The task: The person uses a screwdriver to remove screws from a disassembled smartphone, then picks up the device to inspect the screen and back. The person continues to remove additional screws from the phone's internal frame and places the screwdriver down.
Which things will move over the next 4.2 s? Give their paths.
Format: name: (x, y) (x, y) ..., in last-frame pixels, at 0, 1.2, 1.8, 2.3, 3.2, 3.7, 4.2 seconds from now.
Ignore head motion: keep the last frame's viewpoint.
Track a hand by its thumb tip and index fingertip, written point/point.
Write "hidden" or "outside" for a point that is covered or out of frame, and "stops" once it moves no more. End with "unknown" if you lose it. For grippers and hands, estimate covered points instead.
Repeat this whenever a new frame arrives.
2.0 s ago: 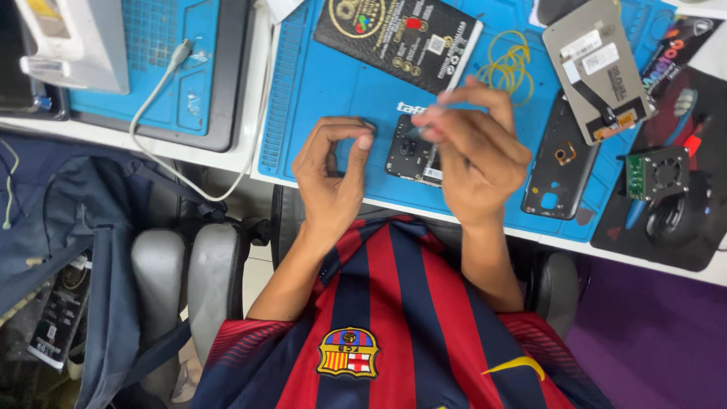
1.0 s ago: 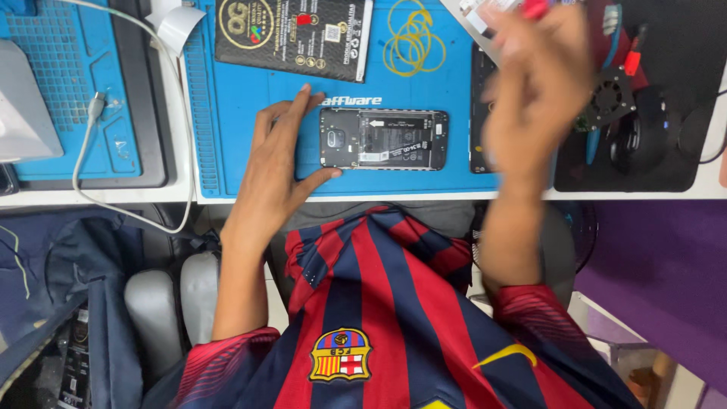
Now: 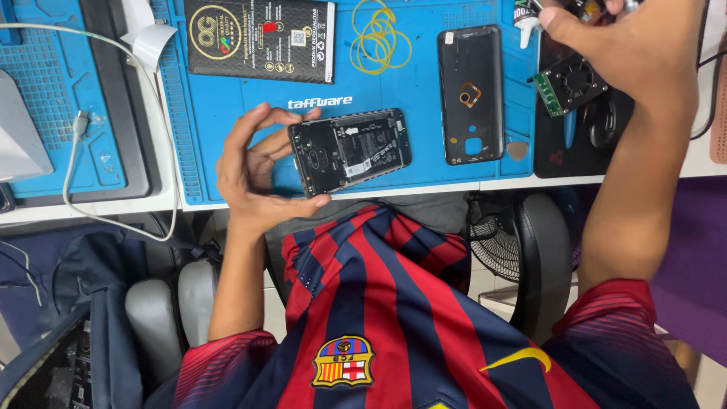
opened smartphone with exposed battery: (350, 151) (182, 165) (200, 177) (288, 174) (265, 159) (286, 142) (319, 137)
silver-backed phone screen panel: (559, 9) (465, 40) (472, 36) (369, 35) (288, 40) stops
black phone back cover: (470, 95) (470, 95) (470, 95) (470, 95) (470, 95) (472, 94) (466, 64)
silver screwdriver with red cap: hidden (526, 37) (541, 25) outside (531, 10) hidden hidden
left hand: (333, 197)/(264, 102) (96, 146)/(117, 99) (106, 145)/(151, 110) (190, 125)/(280, 103) (174, 116)/(249, 76) (192, 130)/(232, 66) (241, 148)/(262, 76)
right hand: (569, 29)/(611, 32) (486, 90)/(501, 48) (501, 84)/(512, 43) (413, 75)/(415, 25) (510, 45)/(514, 22) (506, 29)/(509, 28) (511, 1)/(522, 14)

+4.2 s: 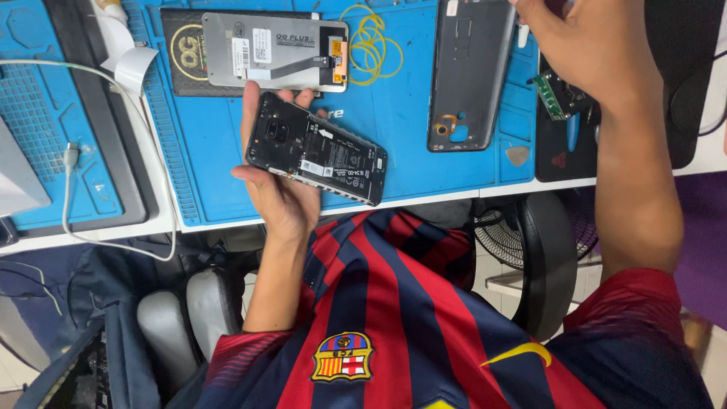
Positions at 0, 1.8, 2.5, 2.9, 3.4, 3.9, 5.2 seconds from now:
opened smartphone with exposed battery: (317, 149) (348, 180) (357, 179) (357, 177) (359, 174) (365, 177) (365, 177)
silver-backed phone screen panel: (276, 51) (276, 51) (276, 51) (276, 51) (276, 51) (286, 61) (286, 78)
black phone back cover: (468, 70) (489, 96) (464, 111) (502, 75) (564, 34) (572, 26) (525, 25)
silver screwdriver with red cap: hidden (572, 6) hidden hidden hidden hidden (635, 92)
left hand: (234, 174)/(254, 91) (317, 216)/(299, 148) (328, 216)/(309, 152) (326, 212)/(311, 146) (330, 214)/(312, 141) (278, 115)/(274, 4) (227, 55)/(311, 65)
right hand: outside/(530, 8) (536, 13)/(540, 12) (462, 39)/(476, 21) (531, 35)/(541, 22) (621, 55)/(613, 51) (685, 14)/(653, 19) (649, 5)/(612, 21)

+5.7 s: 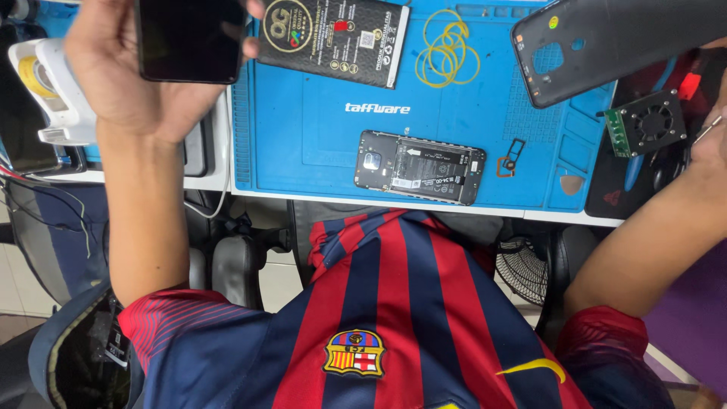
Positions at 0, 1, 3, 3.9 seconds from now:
silver-backed phone screen panel: (190, 34) (296, 61) hidden (313, 29)
black phone back cover: (613, 43) (569, 30) (535, 50) (481, 85)
silver screwdriver with red cap: (709, 128) (646, 119) (674, 44) (591, 75)
left hand: outside (260, 49)/(263, 2) unknown
right hand: outside/(689, 50) (693, 8)/outside (643, 33)/(637, 36) (542, 87)/(557, 66)

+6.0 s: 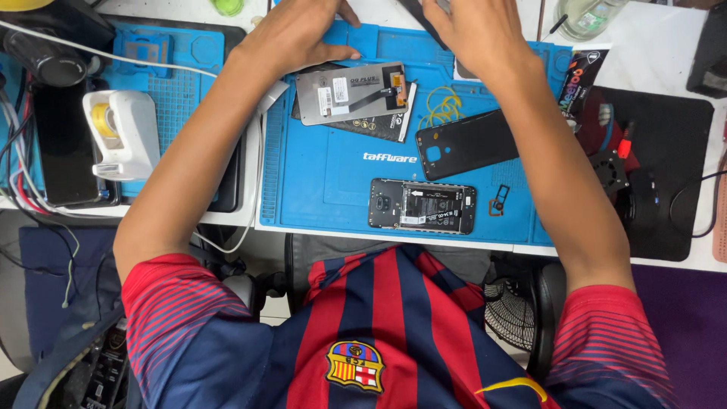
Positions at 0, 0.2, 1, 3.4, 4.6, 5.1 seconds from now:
silver screwdriver with red cap: hidden hidden (441, 22) (401, 13) (407, 7) hidden
left hand: (352, 60)/(350, 18) (346, 62)/(350, 15) (340, 47)/(341, 40) unknown

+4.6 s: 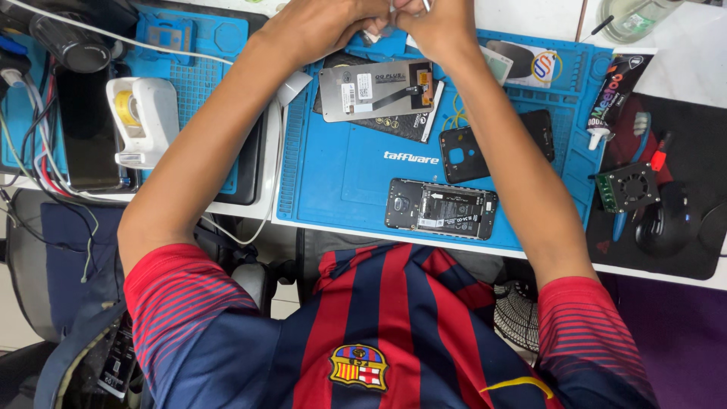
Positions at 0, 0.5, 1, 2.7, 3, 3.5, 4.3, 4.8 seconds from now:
silver screwdriver with red cap: (426, 5) hidden hidden hidden hidden (414, 21) (395, 38) (391, 41)
small clear plastic bag: (379, 27) (372, 30) (373, 30) (368, 30) stops
left hand: (377, 26)/(381, 19) (374, 24)/(373, 17) (371, 22)/(373, 16) (377, 29)/(371, 14) (374, 27)/(368, 18) (364, 21)/(364, 16) (362, 24)/(359, 10) (364, 21)/(363, 20)

